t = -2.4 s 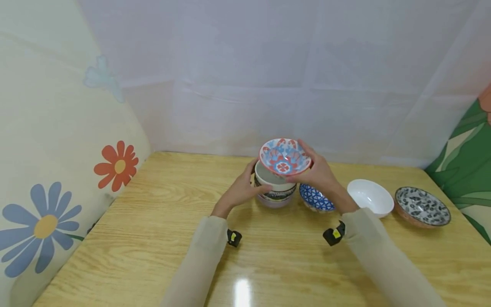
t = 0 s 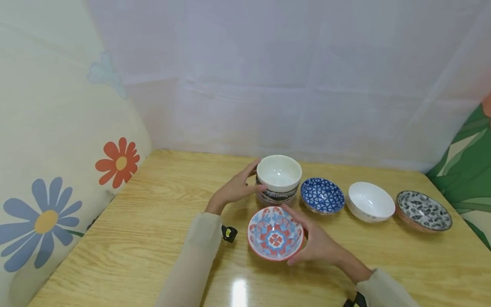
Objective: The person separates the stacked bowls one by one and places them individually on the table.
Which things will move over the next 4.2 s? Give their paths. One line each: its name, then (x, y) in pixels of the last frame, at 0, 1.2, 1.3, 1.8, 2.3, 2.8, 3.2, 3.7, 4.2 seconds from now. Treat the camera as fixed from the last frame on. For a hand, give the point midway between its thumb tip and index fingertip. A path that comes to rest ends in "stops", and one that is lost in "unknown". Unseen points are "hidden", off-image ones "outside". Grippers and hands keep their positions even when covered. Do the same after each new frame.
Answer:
right hand: (277, 230) (277, 238) (278, 237) (289, 216) (287, 184) (281, 172) (275, 171) stops

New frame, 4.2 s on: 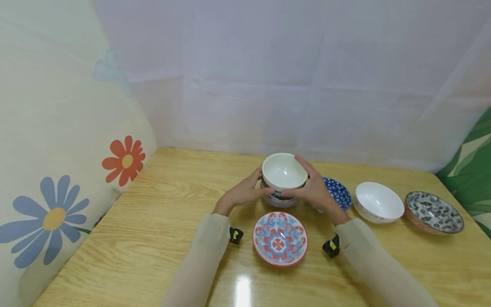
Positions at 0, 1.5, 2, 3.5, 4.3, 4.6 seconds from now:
plain cream bowl: (285, 172) (322, 184) (331, 207) (341, 243) stops
right hand: (281, 174) (319, 184) (330, 208) (339, 243) stops

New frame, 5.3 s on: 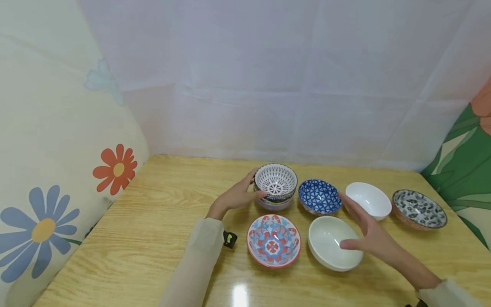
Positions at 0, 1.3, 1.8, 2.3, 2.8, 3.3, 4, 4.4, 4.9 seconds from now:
white bowl with black radial pattern: (275, 181) (275, 181) (275, 181) (276, 180) (276, 181) (287, 174) (295, 167) (315, 168) (341, 179)
right hand: (330, 216) (291, 167) (277, 176) (272, 181) (274, 180) (284, 174) (293, 167) (313, 167) (339, 179)

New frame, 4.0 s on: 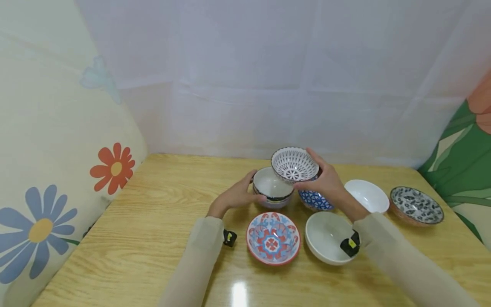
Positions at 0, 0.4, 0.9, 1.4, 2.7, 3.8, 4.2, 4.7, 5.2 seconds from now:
white bowl with black radial pattern: (295, 165) (315, 166) (341, 177) (365, 193) (390, 233) (391, 240) stops
right hand: (293, 165) (312, 165) (338, 176) (364, 192) (388, 233) (391, 241) (393, 243) (395, 240) (395, 226)

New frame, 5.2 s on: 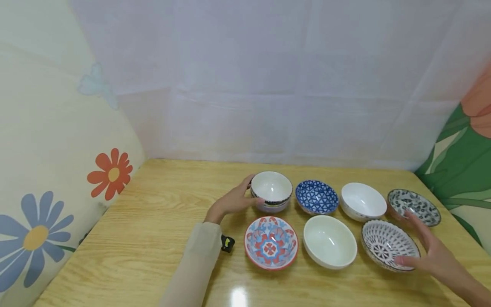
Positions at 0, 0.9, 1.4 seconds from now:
right hand: (392, 229) (352, 180) (320, 174)

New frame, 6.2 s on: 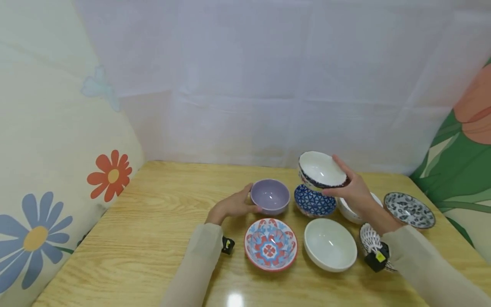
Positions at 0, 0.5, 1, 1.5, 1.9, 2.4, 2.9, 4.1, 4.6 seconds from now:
white bowl with dark rim band: (322, 172) (355, 182) (388, 197) (422, 216) (442, 236) (450, 252) (450, 259) hidden (448, 257)
right hand: (320, 172) (352, 182) (387, 198) (422, 218) (443, 236) (454, 251) (452, 259) unknown

